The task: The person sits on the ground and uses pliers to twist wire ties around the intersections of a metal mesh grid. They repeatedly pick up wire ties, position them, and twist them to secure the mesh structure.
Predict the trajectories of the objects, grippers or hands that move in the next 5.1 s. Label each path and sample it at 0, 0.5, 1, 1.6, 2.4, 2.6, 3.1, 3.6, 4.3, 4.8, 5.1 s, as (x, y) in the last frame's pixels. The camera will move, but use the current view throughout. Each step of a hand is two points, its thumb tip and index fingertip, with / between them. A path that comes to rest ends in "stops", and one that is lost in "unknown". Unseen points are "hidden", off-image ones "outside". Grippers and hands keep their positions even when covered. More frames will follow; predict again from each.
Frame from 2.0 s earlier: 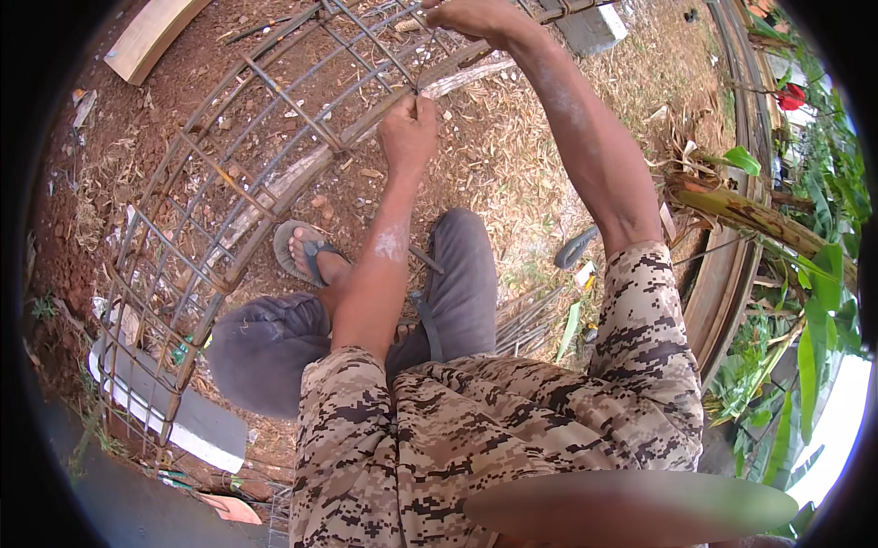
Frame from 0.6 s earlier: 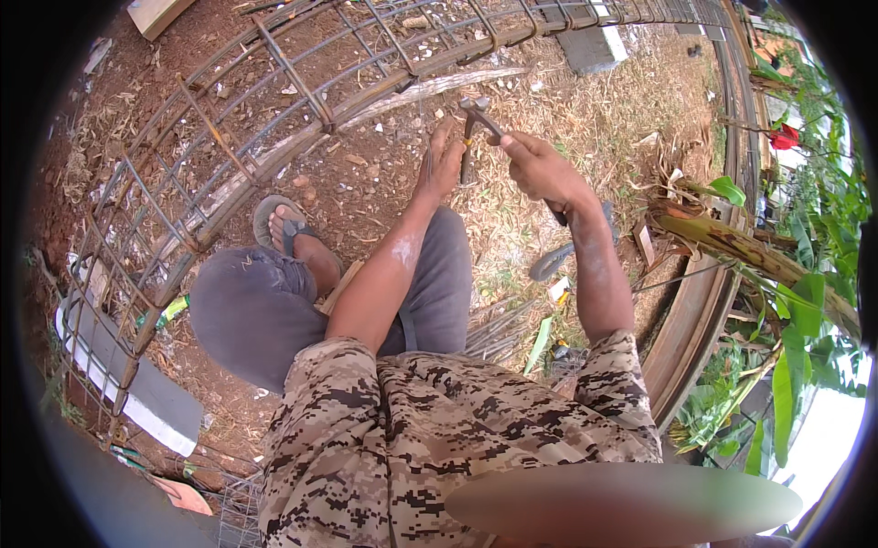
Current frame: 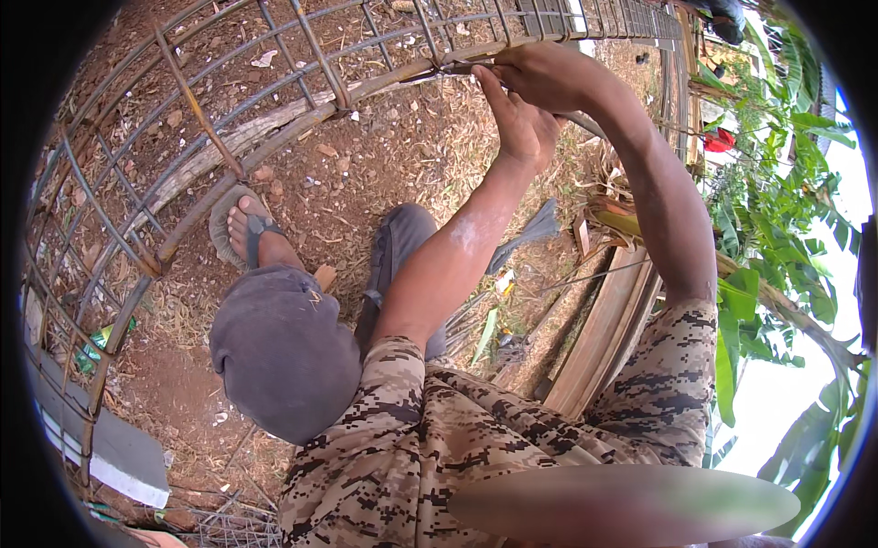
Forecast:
metal tying pliers with yellow bands: (501, 75) (516, 87) (476, 127) (506, 137) (486, 136) (495, 143) (498, 135) (500, 135) (471, 138) stops
left hand: (472, 73)/(538, 53) (472, 64)/(513, 68) (484, 106)/(478, 122) (491, 79)/(498, 101) (482, 94)/(492, 114) (484, 81)/(486, 105) (480, 81)/(494, 101) (475, 75)/(496, 101) (494, 105)/(471, 125) (482, 105)/(491, 125) (505, 129)/(481, 150)
right hand: (496, 75)/(498, 72) (524, 100)/(516, 65) (477, 187)/(480, 186) (517, 179)/(518, 169) (480, 179)/(490, 186) (503, 174)/(505, 191) (509, 172)/(518, 185) (506, 178)/(509, 176) (509, 172)/(466, 177) (510, 176)/(494, 186) (518, 181)/(466, 196)

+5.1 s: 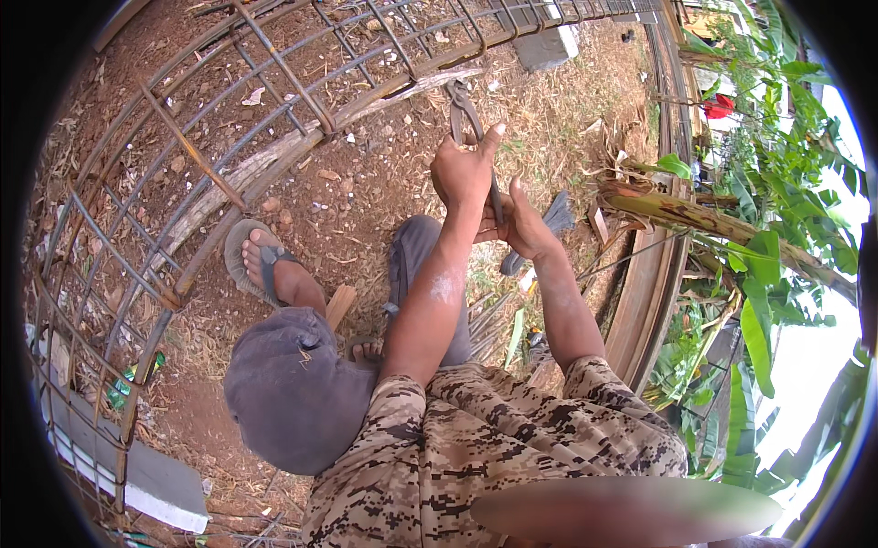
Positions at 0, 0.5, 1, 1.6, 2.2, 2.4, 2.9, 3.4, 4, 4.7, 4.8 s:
metal tying pliers with yellow bands: (475, 144) (493, 173) (467, 210) (498, 156) (525, 109) stops
short piece of thin tie wire: hidden (499, 110) (486, 173) (511, 201) (576, 206) (572, 192) (556, 206) (590, 146) (561, 124) (594, 99) (569, 113)
left hand: (496, 128)/(478, 152) (440, 139)/(440, 139) (480, 183)/(466, 193) (502, 204)/(478, 202) (569, 202)/(544, 185) (569, 183)/(560, 163) (557, 195)/(534, 169) (609, 95)/(593, 125) (560, 71)/(558, 94) (584, 60)/(586, 85) (562, 61)/(566, 82)
right hand: (518, 177)/(471, 199) (503, 214)/(514, 225) (516, 254)/(517, 266) (542, 229)/(556, 195) (583, 215)/(569, 214) (582, 207)/(575, 203) (562, 216)/(554, 235) (583, 157)/(572, 151) (559, 149)/(553, 141) (598, 118)/(587, 114) (573, 142)/(566, 137)

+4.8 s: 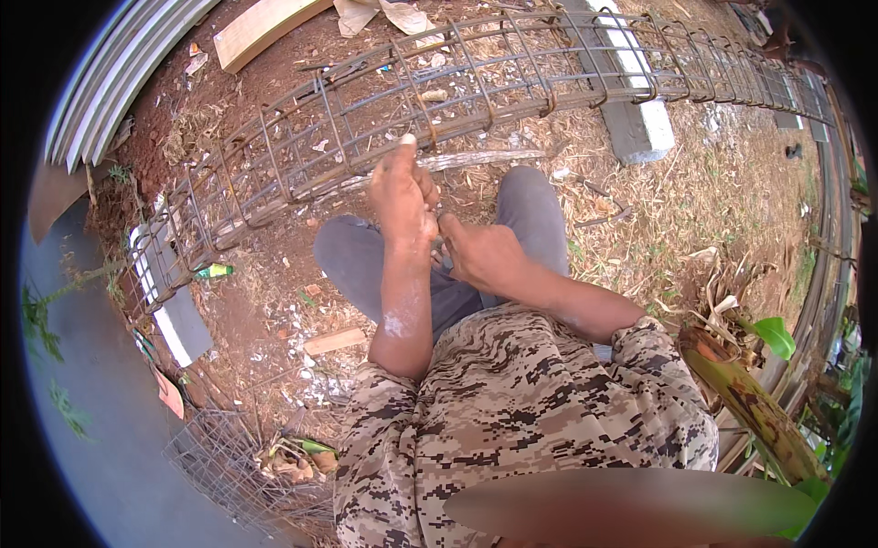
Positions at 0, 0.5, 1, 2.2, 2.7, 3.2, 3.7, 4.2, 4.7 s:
short piece of thin tie wire: (434, 208) (424, 197) (494, 159) (445, 142) (420, 167) (411, 169) (421, 169) (420, 179) (409, 177)
left hand: (415, 146)/(405, 173) (356, 149)/(411, 153) (435, 126)/(423, 136) (416, 111)/(425, 112) (405, 129)/(413, 131) (391, 135)/(398, 132) (389, 142)/(397, 136) (406, 140)/(417, 140) (369, 152)/(378, 145)
right hand: (451, 244)/(460, 237) (470, 209)/(464, 224) (516, 172)/(499, 178) (457, 158)/(458, 160) (431, 188)/(437, 186) (423, 187)/(423, 192) (444, 185)/(436, 195) (426, 208)/(428, 201) (441, 190)/(430, 206)

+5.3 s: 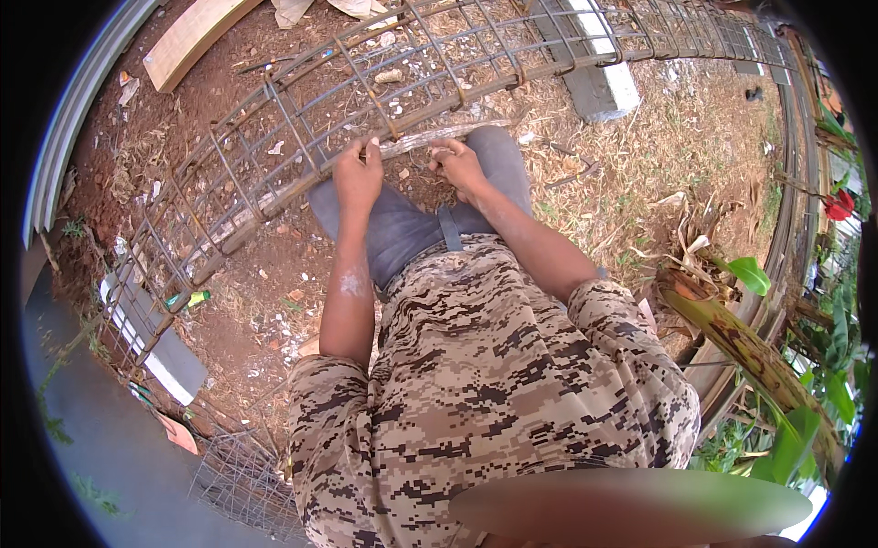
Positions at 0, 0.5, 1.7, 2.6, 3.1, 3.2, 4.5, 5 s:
short piece of thin tie wire: (405, 145) (396, 128) (412, 149) (411, 142) (404, 145) (405, 140) (411, 138) (411, 133)
left hand: (380, 144)/(377, 142) (387, 116)/(385, 105) (405, 153)/(403, 144) (408, 161)/(409, 148) (389, 134)/(386, 132) (391, 130)/(389, 130) (406, 126)/(407, 136) (405, 109)/(405, 124)
right hand: (433, 151)/(428, 145) (401, 132)/(396, 130) (418, 158)/(409, 159) (419, 135)/(422, 140) (418, 145)/(418, 148) (418, 144)/(418, 147) (416, 141)/(416, 141) (415, 156)/(425, 140)

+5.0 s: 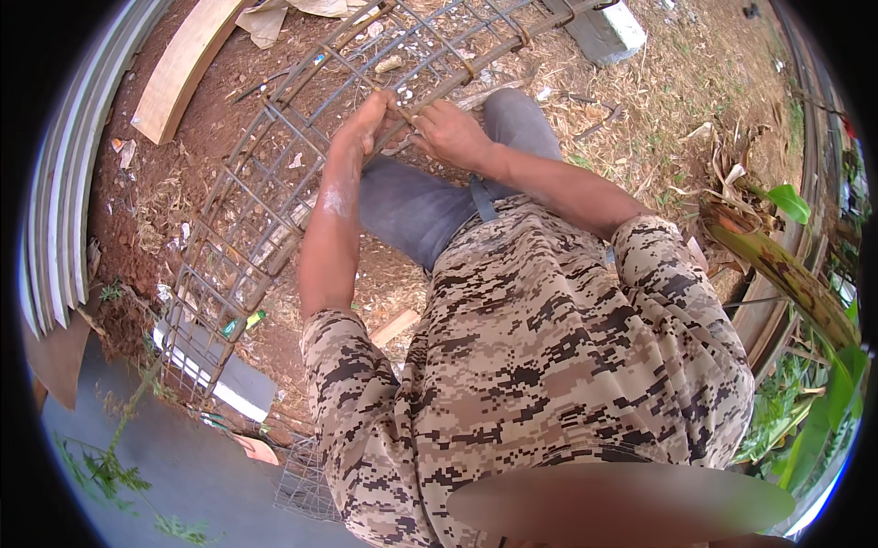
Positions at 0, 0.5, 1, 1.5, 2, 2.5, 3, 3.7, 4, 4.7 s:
short piece of thin tie wire: (405, 119) (400, 114) (426, 124) (438, 113) (431, 111) (427, 124) (420, 125) (419, 122) (401, 126) (356, 156)
left hand: (393, 98)/(398, 112) (391, 113)/(387, 113) (451, 123)/(441, 122) (437, 122)/(440, 113) (422, 108)/(427, 111) (415, 131)/(423, 124) (423, 135)/(418, 123) (418, 128)/(418, 124) (393, 125)/(395, 118) (351, 169)/(354, 163)
right hand: (413, 141)/(419, 123) (419, 127)/(424, 116) (414, 117)/(432, 114) (440, 109)/(440, 109) (438, 110)/(432, 111) (433, 130)/(429, 118) (424, 131)/(425, 120) (420, 120)/(424, 111) (408, 121)/(406, 127) (495, 94)/(494, 87)

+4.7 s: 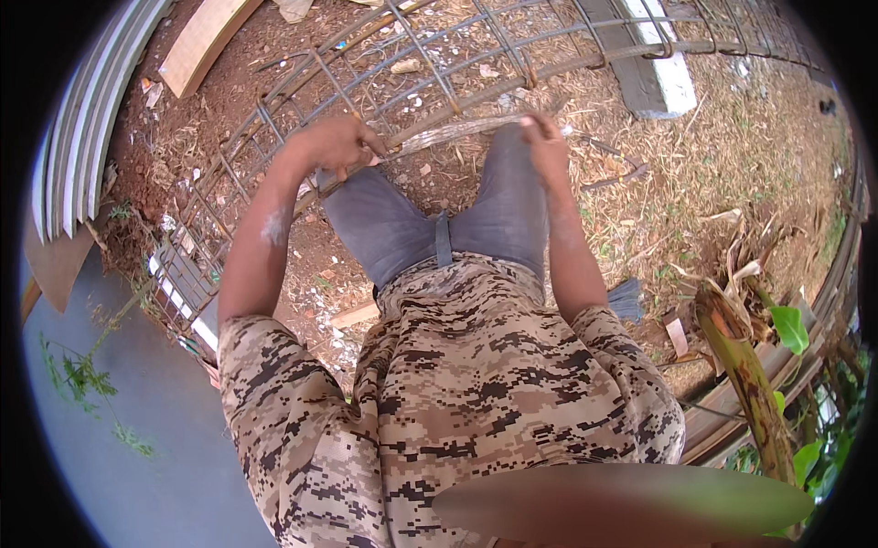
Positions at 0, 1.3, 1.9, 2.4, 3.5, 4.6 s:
metal tying pliers with yellow bands: (610, 164) (609, 189) (495, 184) (485, 184) hidden (454, 79)
short piece of thin tie wire: (383, 152) (439, 126) (454, 137) (460, 132) (457, 130) hidden
left hand: (376, 163)/(379, 159) (435, 103)/(433, 124) (466, 149)/(491, 161) (465, 141)/(486, 160) (500, 124)/(502, 135) (492, 109)/(451, 87)
right hand: (527, 129)/(527, 123) (609, 216)/(605, 185) (513, 200)/(484, 183) (494, 204)/(470, 179) (508, 256)/(487, 190) outside

